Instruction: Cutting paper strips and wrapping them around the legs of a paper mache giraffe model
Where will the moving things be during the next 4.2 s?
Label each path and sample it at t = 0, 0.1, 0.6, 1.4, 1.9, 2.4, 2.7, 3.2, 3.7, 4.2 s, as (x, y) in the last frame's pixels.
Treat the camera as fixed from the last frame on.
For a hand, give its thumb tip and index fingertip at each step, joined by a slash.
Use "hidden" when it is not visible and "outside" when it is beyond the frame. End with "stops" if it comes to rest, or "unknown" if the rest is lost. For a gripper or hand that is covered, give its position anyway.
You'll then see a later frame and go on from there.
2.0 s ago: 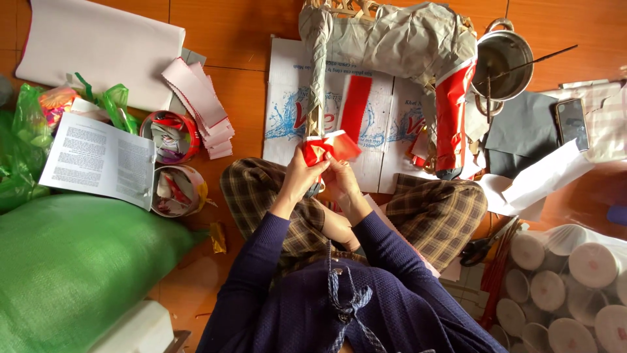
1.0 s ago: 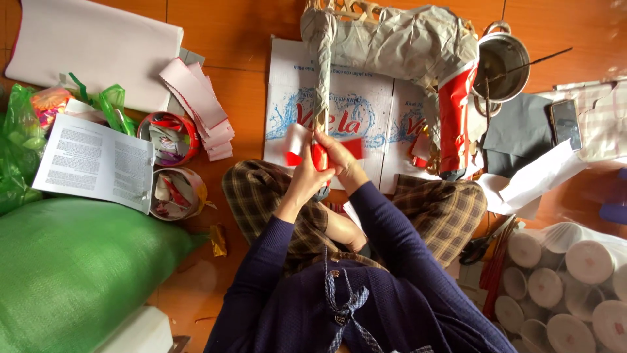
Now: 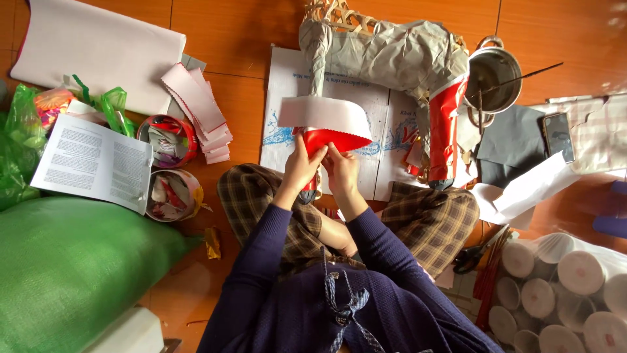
red paper strip with white back: (328, 123) (331, 124) (355, 140) (314, 149) (355, 77) (331, 125) (329, 126) (313, 136) (346, 90) (324, 108)
left hand: (327, 149)/(304, 132) (329, 149)/(306, 131) (326, 150)/(306, 132) (330, 159)/(290, 119) (362, 117)/(347, 62) (331, 138)/(311, 124) (333, 142)/(311, 118) (331, 149)/(292, 108) (346, 91)/(320, 49) (329, 116)/(311, 108)
right hand: (330, 140)/(334, 155) (329, 142)/(331, 154) (367, 165)/(374, 165) (310, 142)/(309, 141) (320, 145)/(320, 143) (327, 130)/(324, 136) (323, 125)/(320, 121) (309, 113)/(311, 112) (326, 110)/(320, 111) (327, 116)/(327, 124)

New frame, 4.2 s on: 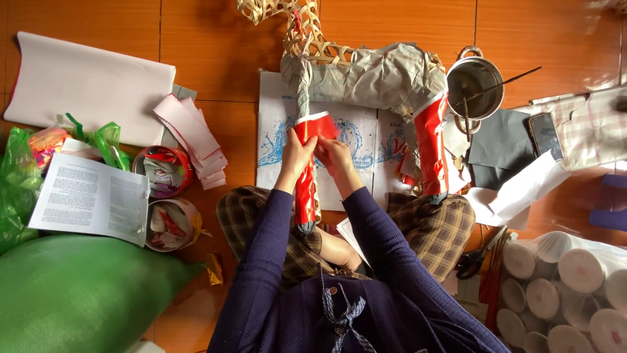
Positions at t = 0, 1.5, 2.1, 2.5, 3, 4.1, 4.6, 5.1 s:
red paper strip with white back: (315, 128) (297, 153) (300, 150) (306, 150) (307, 152) hidden (312, 149) (315, 154)
thin glue brush stick: (466, 120) (483, 104) (457, 127) (460, 84) (325, 137) (475, 110) (483, 125) (483, 125)
left hand: (321, 136)/(302, 129) (288, 118)/(291, 130) (293, 115)/(291, 113) (289, 107)/(300, 106) (270, 115)/(289, 111) (307, 125)/(297, 103) (311, 106)/(309, 115) (325, 128)/(305, 109)
right hand: (319, 135)/(320, 143) (468, 126)/(468, 121) (451, 143)/(449, 137) (466, 113)/(459, 109) (346, 158)/(337, 148) (478, 123)/(482, 116) (314, 177)/(297, 188) (303, 187)/(307, 183)

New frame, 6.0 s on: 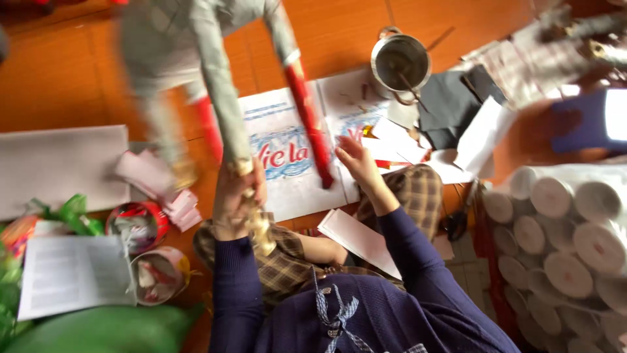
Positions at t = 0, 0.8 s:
paper mache animal model with woven bamboo frame: (186, 44) (209, 89)
red paper strip with white back: (302, 103) (290, 147)
left hand: (259, 164)/(263, 168) (307, 203)/(309, 203)
right hand: (335, 149)/(338, 137) (469, 289)/(470, 260)

